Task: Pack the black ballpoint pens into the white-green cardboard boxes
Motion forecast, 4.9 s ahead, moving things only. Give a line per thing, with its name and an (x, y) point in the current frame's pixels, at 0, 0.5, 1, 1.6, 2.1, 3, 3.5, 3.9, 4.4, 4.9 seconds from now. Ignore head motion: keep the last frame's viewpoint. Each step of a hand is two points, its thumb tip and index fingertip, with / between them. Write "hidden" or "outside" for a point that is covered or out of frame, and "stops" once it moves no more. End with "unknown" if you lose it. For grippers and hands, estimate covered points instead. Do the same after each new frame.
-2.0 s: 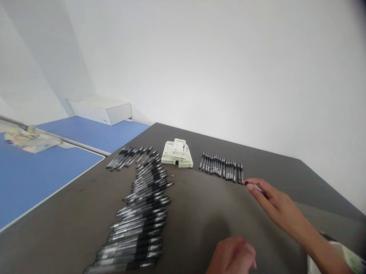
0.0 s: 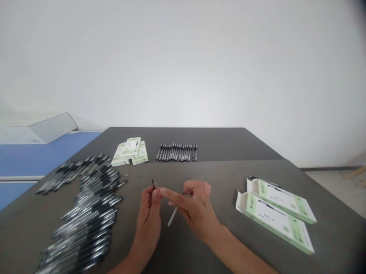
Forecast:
black pen ink refill: (175, 210) (170, 188) (165, 185) (165, 185) (165, 188) (164, 197) (173, 199) (207, 190) (202, 196) (176, 213)
clear pen cap with black clip: (154, 186) (163, 180) (157, 177) (159, 180) (160, 181) (165, 183) (170, 190) (185, 206) (179, 198) (168, 195)
clear pen barrel with black grip: (269, 183) (269, 183) (269, 183) (269, 183) (262, 180) (193, 176) (198, 182) (243, 177) (231, 179) (200, 199)
left hand: (162, 190)/(163, 193) (167, 188)/(167, 187) (163, 182)/(166, 183) (159, 186)/(159, 182) unknown
right hand: (173, 200)/(163, 188) (172, 205)/(159, 191) (165, 208)/(162, 185) (269, 178)/(266, 179) (263, 176)/(266, 178) (184, 184)/(185, 191) (180, 191)/(179, 193) (222, 174)/(218, 177) (209, 183)/(206, 187) (181, 207)/(180, 208)

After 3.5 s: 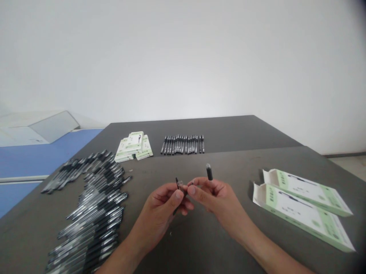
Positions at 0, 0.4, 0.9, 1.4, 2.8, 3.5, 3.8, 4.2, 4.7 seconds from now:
black pen ink refill: (183, 195) (223, 183) (218, 191) (187, 210) (191, 215) (170, 202) (173, 205) (182, 203) (189, 199)
clear pen cap with black clip: (179, 185) (197, 202) (190, 193) (177, 191) (176, 189) (161, 186) (165, 190) (177, 187) (181, 187)
clear pen barrel with black grip: (210, 174) (273, 166) (255, 169) (214, 194) (215, 206) (180, 218) (167, 229) (172, 228) (178, 227)
left hand: (186, 193)/(188, 193) (203, 209)/(203, 208) (194, 200)/(194, 201) (185, 197)/(185, 201) (184, 195)/(185, 202) (170, 189)/(172, 197) (171, 193)/(172, 197) (181, 191)/(184, 201) (185, 192)/(187, 200)
right hand: (191, 185)/(189, 187) (244, 163)/(236, 167) (227, 175)/(221, 180) (193, 203)/(191, 205) (193, 204)/(192, 215) (183, 227)/(169, 222) (169, 240)/(163, 228) (188, 203)/(182, 190) (187, 202)/(189, 205)

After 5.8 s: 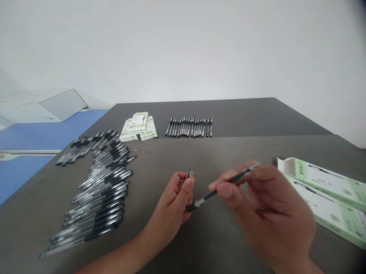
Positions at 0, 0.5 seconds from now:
clear pen cap with black clip: (190, 173) (179, 166)
clear pen barrel with black grip: (192, 207) (177, 201)
left hand: (195, 177)/(194, 185) (185, 171)/(187, 178)
right hand: (214, 188)/(221, 186) (191, 189)/(190, 178)

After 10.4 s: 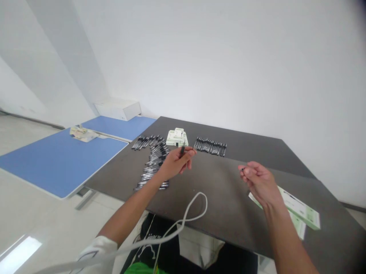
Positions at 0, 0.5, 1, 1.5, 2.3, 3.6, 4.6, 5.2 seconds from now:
clear pen cap with black clip: (209, 168) (190, 154) (194, 184) (200, 231) (201, 245) (207, 235) (205, 231) (203, 228)
clear pen barrel with black grip: (182, 152) (177, 155) (177, 178) (180, 214) (181, 227) (186, 226) (186, 220) (188, 220)
small silver pen tip cone: (242, 169) (209, 161) (204, 180) (199, 196) (195, 216) (200, 215) (195, 210) (199, 211)
left hand: (196, 153)/(196, 156) (190, 157)/(191, 161) (196, 187)/(197, 193) (197, 235)/(196, 246) (199, 253)/(191, 273) (205, 240)/(201, 265) (202, 226)/(200, 255) (204, 226)/(204, 254)
right hand: (243, 171)/(246, 167) (211, 159)/(214, 159) (203, 181)/(212, 175) (198, 199)/(208, 191) (200, 219)/(204, 210) (195, 243)/(196, 196) (191, 213)/(185, 205) (194, 220)/(187, 197)

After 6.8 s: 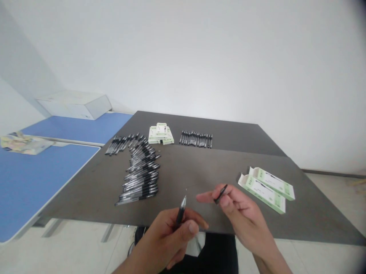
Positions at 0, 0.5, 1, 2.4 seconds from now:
clear pen cap with black clip: (221, 195) (212, 207) (212, 209) (223, 240)
clear pen barrel with black grip: (180, 216) (188, 219) (191, 223) (203, 240)
small silver pen tip cone: (184, 202) (197, 211) (201, 217) hidden
left hand: (199, 219)/(203, 231) (186, 219)/(183, 246) (192, 227)/(194, 247) (203, 249)/(203, 266)
right hand: (220, 198)/(211, 202) (212, 212)/(203, 199) (218, 214)/(207, 202) (291, 250)/(210, 179)

